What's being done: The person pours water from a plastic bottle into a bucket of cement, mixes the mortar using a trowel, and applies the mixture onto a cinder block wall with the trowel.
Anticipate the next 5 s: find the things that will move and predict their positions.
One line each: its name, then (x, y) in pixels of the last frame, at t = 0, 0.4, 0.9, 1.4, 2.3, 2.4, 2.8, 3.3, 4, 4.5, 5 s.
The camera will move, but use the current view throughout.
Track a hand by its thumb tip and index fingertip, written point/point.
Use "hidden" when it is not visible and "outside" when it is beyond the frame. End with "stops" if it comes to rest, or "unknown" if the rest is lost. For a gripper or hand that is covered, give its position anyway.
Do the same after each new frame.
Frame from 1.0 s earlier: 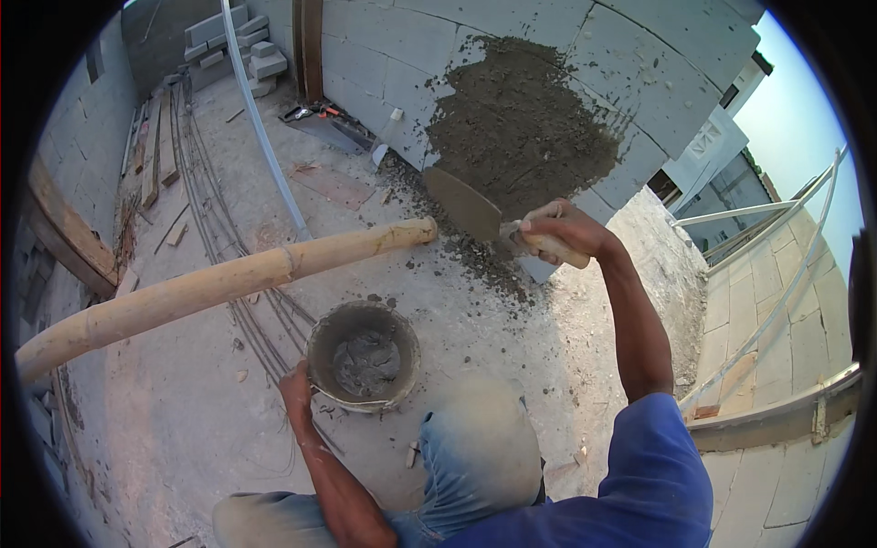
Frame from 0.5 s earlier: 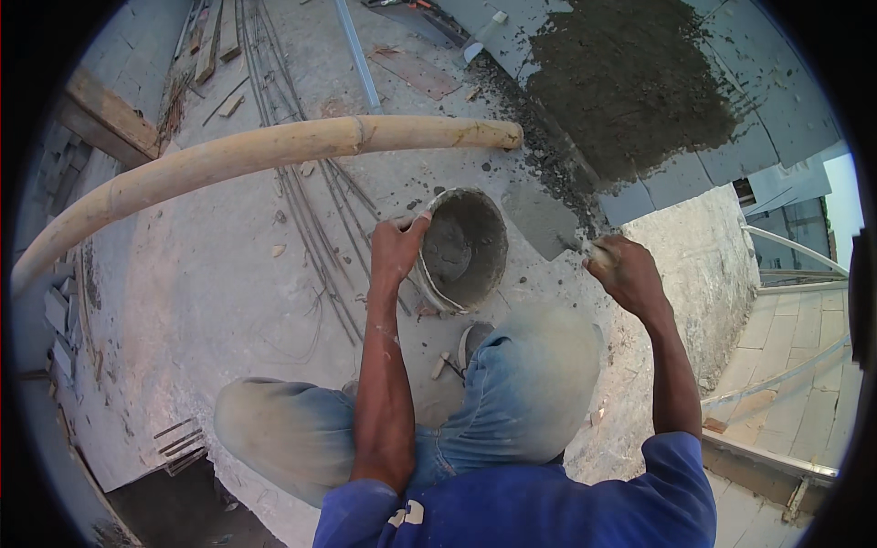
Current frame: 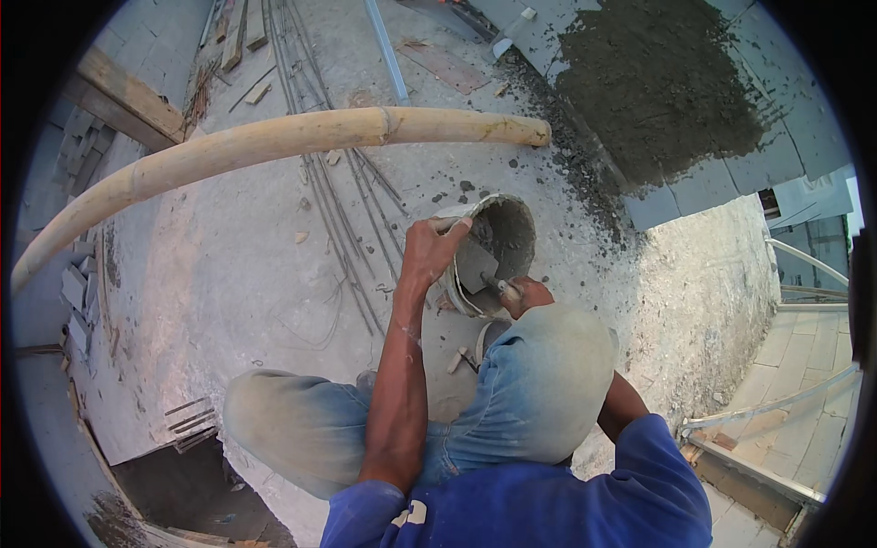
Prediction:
metal trowel with wooden handle: (486, 277) (502, 200) (703, 71) (556, 243) (494, 257) (489, 260) (492, 184) (751, 59) (576, 311) stops
round mortar bucket: (485, 255) (435, 246) (440, 239) (481, 239) (484, 253) (482, 253) (444, 240) stops
left hand: (463, 222)/(455, 225) (370, 228)/(373, 245) (373, 223)/(381, 236) (445, 213)/(440, 216) (468, 228)/(460, 221) (459, 228)/(453, 223) (375, 225)/(379, 233) (352, 221)/(360, 228) (382, 127)/(362, 101) (349, 143)/(335, 119) (366, 137)/(348, 111)
right hand: (502, 304)/(508, 292) (542, 231)/(550, 214) (747, 105)/(729, 115) (587, 270)/(593, 262) (515, 275)/(521, 269) (508, 282)/(515, 276) (524, 219)/(532, 196) (777, 116)/(746, 103) (573, 331)/(581, 328) (545, 354)/(551, 339) (525, 432)/(523, 416)

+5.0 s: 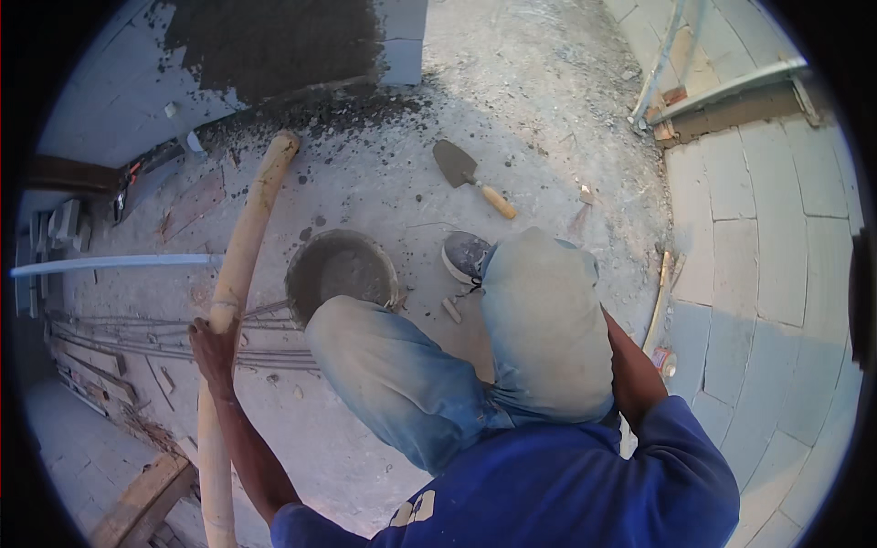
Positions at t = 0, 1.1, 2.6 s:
clear plastic water bottle with blue cap: hidden (650, 403) (557, 223)
left hand: (232, 318)/(207, 325) (205, 295)/(167, 288) (582, 230)/(571, 220)
right hand: (540, 297)/(527, 287) (630, 400)/(632, 409) (613, 315)/(630, 287)

